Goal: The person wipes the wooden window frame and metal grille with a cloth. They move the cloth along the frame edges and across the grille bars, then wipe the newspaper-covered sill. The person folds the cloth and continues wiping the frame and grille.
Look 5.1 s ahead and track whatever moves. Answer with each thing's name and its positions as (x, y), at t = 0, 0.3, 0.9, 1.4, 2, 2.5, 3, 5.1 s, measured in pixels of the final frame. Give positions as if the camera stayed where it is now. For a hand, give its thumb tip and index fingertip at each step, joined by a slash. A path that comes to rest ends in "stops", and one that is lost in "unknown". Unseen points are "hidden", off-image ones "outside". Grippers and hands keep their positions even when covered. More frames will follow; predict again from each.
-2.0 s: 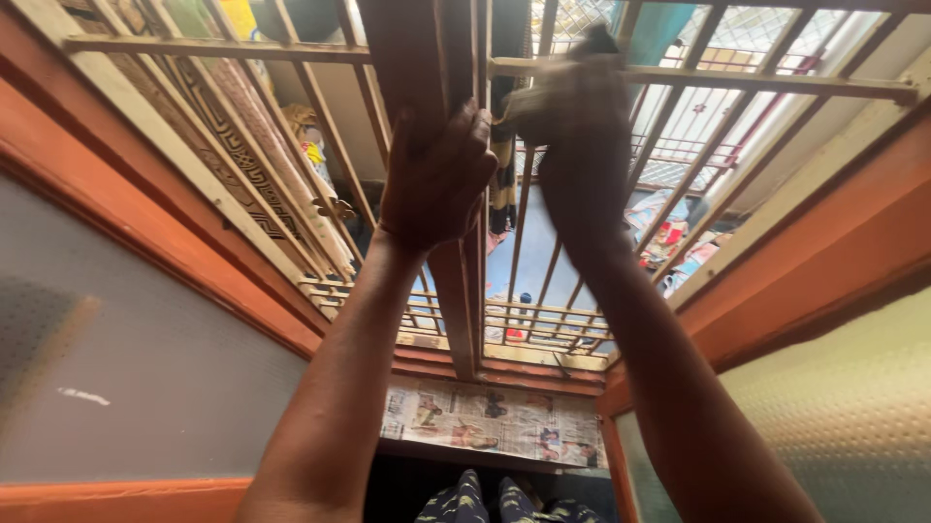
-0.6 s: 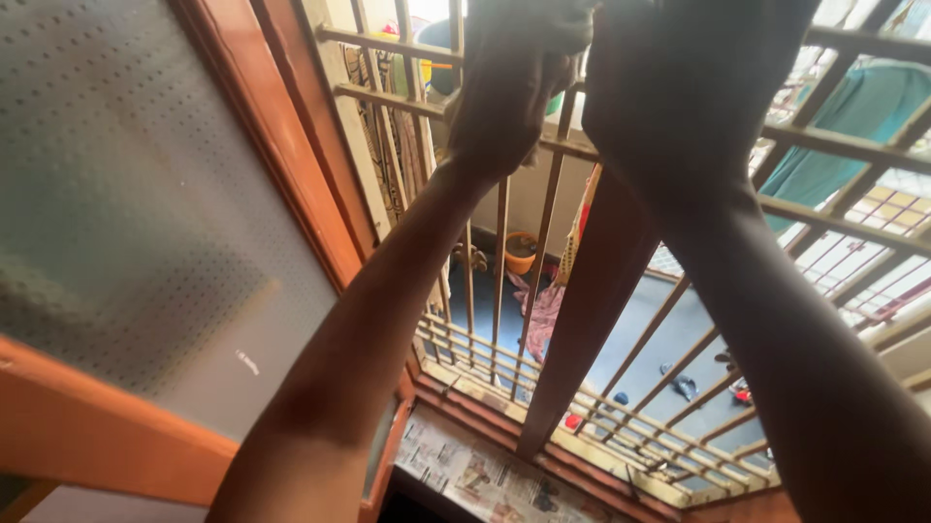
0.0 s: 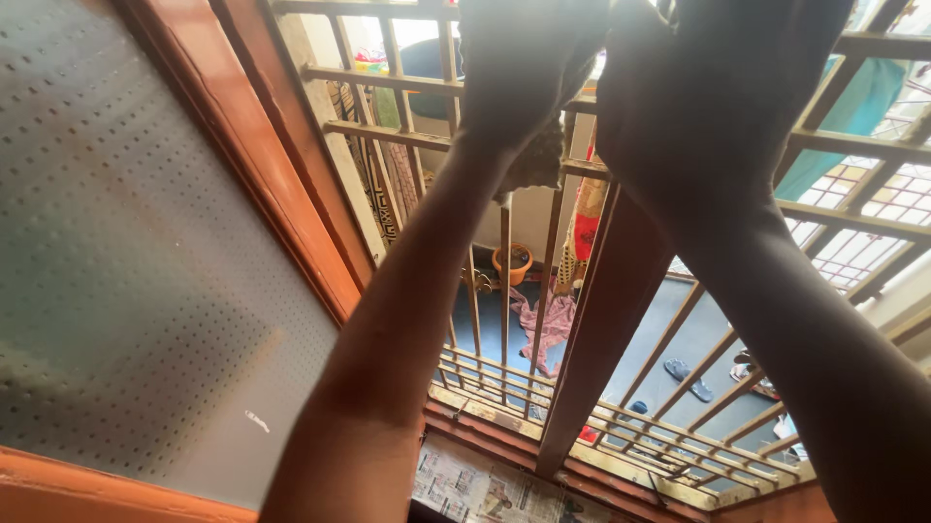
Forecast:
grey-green cleaning cloth: (541, 94) (560, 62) (519, 72) (500, 8) (381, 21) outside (602, 11) (499, 104)
left hand: (580, 57)/(589, 23) (567, 101)/(560, 84) (508, 82)/(502, 58) (532, 6)/outside (456, 48)/(455, 46) (355, 21)/outside (521, 102)/(551, 56) (502, 146)/(530, 129)
right hand: (673, 66)/(680, 49) (681, 61)/(692, 43) (681, 52)/(702, 24) (683, 15)/outside (699, 1)/outside outside (660, 6)/(680, 13) (638, 106)/(673, 27)

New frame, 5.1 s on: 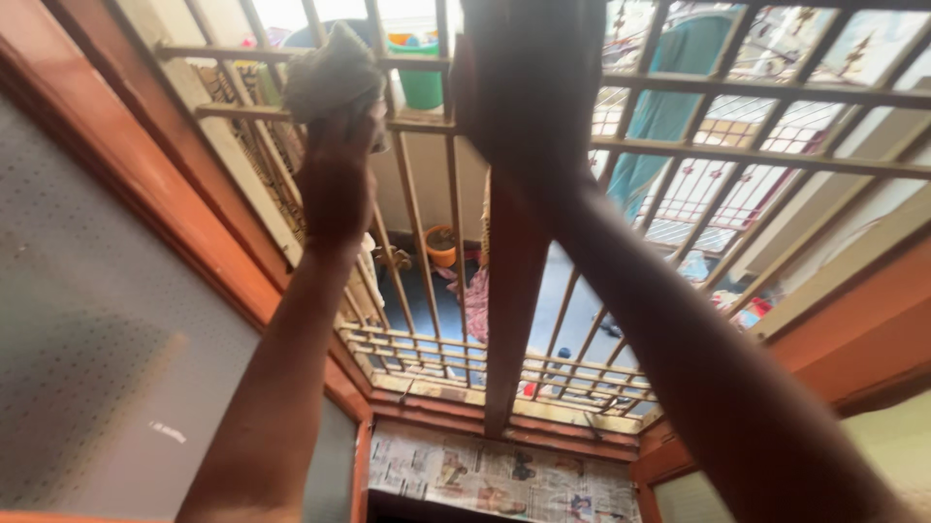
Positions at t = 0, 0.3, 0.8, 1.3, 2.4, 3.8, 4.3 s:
grey-green cleaning cloth: (335, 80) (322, 74) (426, 83) (315, 83) (432, 133) (860, 157) (610, 144)
left hand: (352, 125)/(374, 102) (348, 127)/(361, 100) (435, 142)/(455, 121) (345, 153)/(369, 126) (447, 178)/(470, 152) (530, 238)/(515, 201) (524, 240)/(508, 205)
right hand: (455, 64)/outside (498, 178)/(527, 111) (577, 156)/(642, 96) (576, 172)/(646, 107) (569, 190)/(628, 113) (842, 184)/(879, 166) (617, 183)/(629, 160)

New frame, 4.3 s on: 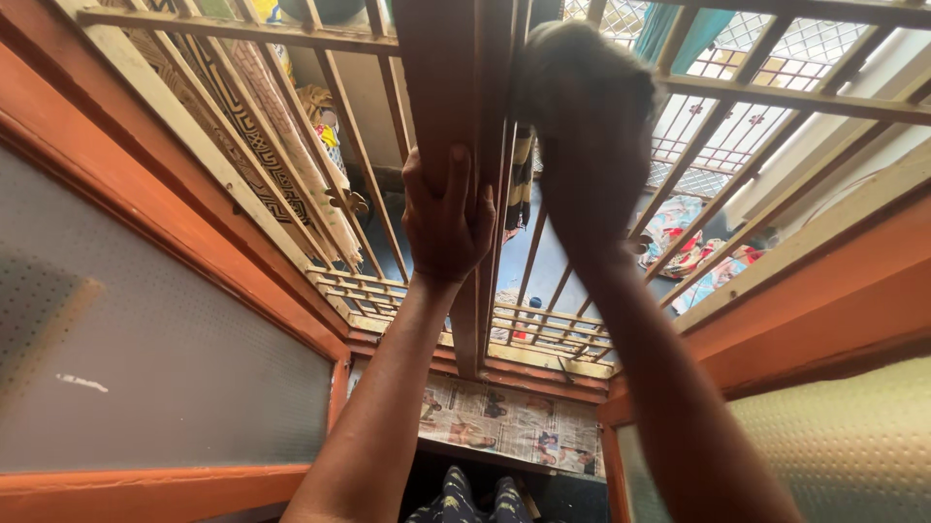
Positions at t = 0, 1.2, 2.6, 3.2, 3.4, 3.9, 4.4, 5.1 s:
grey-green cleaning cloth: (579, 70) (556, 15) (714, 229) (680, 158) (629, 227) (673, 153) (611, 281) (580, 223)
right hand: (587, 118)/(601, 89) (584, 67)/(590, 8) (687, 214)/(712, 221) (643, 152)/(673, 153) (612, 209)/(645, 206) (657, 141)/(673, 137) (594, 263)/(624, 232) (568, 208)/(587, 197)

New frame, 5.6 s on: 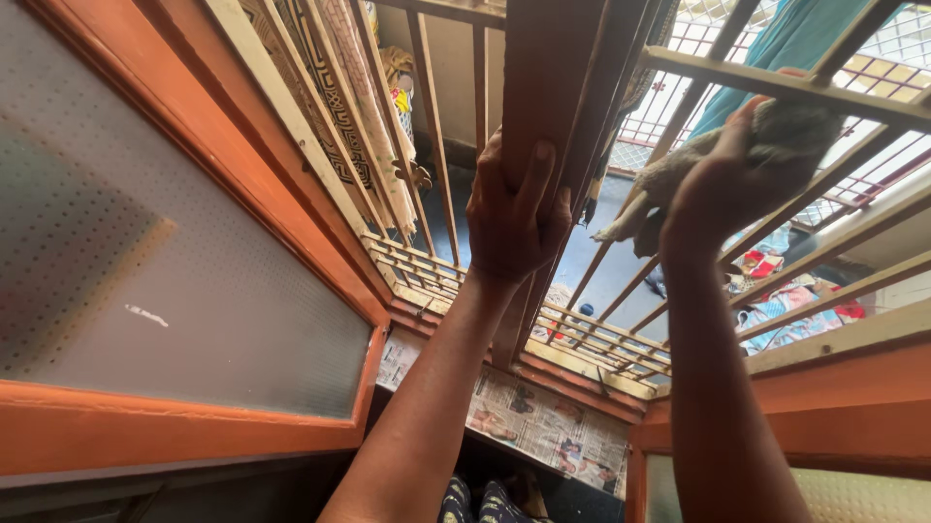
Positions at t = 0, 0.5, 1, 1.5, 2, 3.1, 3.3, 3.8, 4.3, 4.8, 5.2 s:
grey-green cleaning cloth: (756, 142) (629, 294) (703, 127) (633, 221) (606, 376) (577, 410) (559, 432) outside outside (888, 301) (826, 295)
left hand: (559, 193)/(545, 141) (568, 198)/(555, 146) (575, 199)/(560, 153) (580, 207)/(573, 160) (586, 216)/(580, 172) (520, 353)/(531, 362) (525, 344)/(523, 342) (632, 336)/(635, 281) (734, 250)/(716, 218) (723, 238)/(722, 213) (726, 242)/(720, 215)
right hand: (748, 128)/(814, 117) (616, 276)/(660, 260) (674, 111)/(712, 95) (635, 218)/(656, 194) (601, 331)/(611, 343) (628, 427)/(632, 410) (638, 438)/(625, 438) outside outside (920, 289)/outside (866, 308)/(900, 298)

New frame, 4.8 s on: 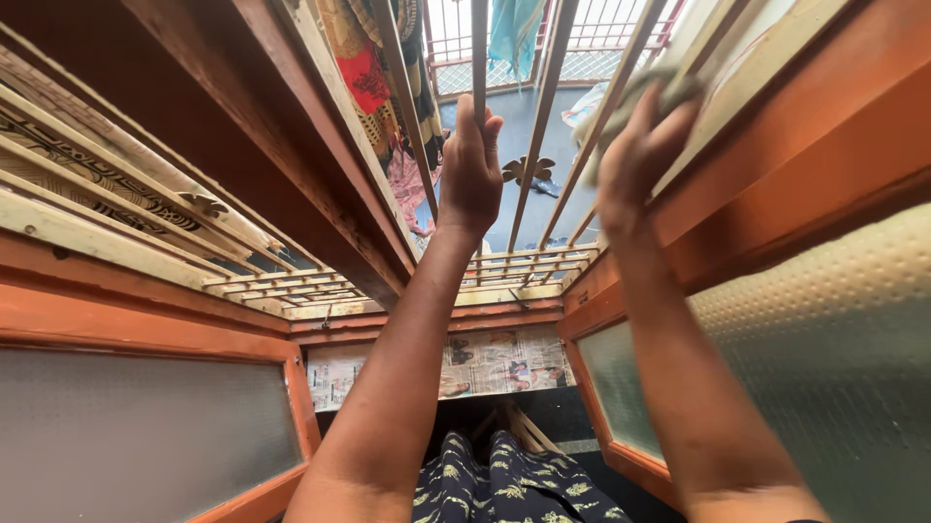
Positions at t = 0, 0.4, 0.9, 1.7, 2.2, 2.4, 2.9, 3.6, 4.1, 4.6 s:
grey-green cleaning cloth: (647, 109) (608, 127) (645, 52) (630, 117) (576, 207) (570, 213) (571, 220) (589, 128) (541, 227) (552, 190)
left hand: (492, 116)/(479, 93) (496, 119)/(479, 96) (498, 120)/(480, 95) (496, 123)/(477, 97) (497, 135)/(479, 113) (495, 158)/(487, 151) (497, 178)/(497, 191) (492, 194)/(494, 200) (490, 200)/(492, 206) (489, 203)/(490, 204)
right hand: (661, 87)/(686, 66) (637, 123)/(658, 102) (711, 8)/outside (638, 122)/(681, 97) (583, 196)/(605, 177) (575, 210)/(595, 193) (573, 221)/(588, 210) (583, 130)/(592, 113) (544, 219)/(548, 210) (556, 193)/(575, 176)

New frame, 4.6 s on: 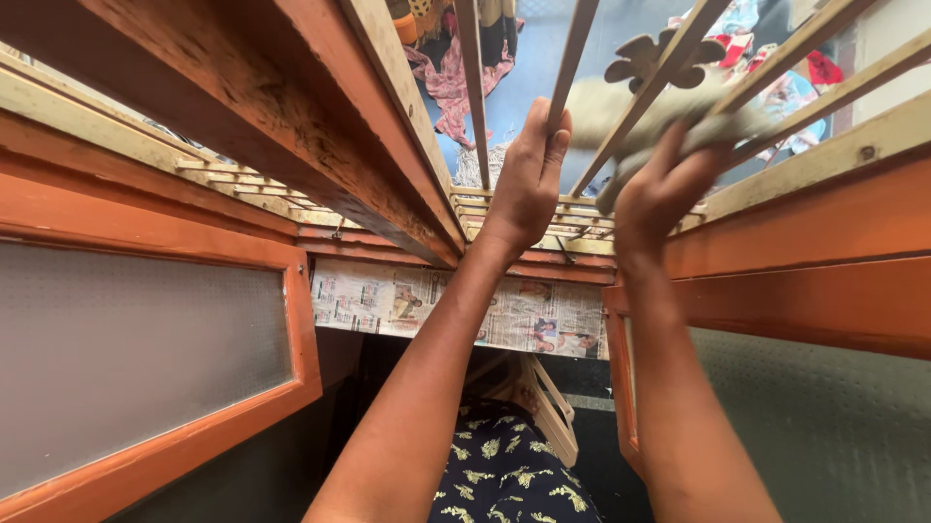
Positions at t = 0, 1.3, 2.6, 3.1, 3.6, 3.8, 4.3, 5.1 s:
grey-green cleaning cloth: (672, 123) hidden hidden (290, 132) (313, 151) (309, 159) (284, 237) (393, 269)
left hand: (563, 126)/(564, 128) (334, 245)/(327, 211) (198, 335)/(194, 295) (241, 343)/(241, 313) (275, 353)/(275, 333) (292, 358)/(294, 339) (326, 365)/(328, 352) (376, 308)/(348, 286)
right hand: (678, 130)/(720, 107) (381, 106)/(408, 80) unknown

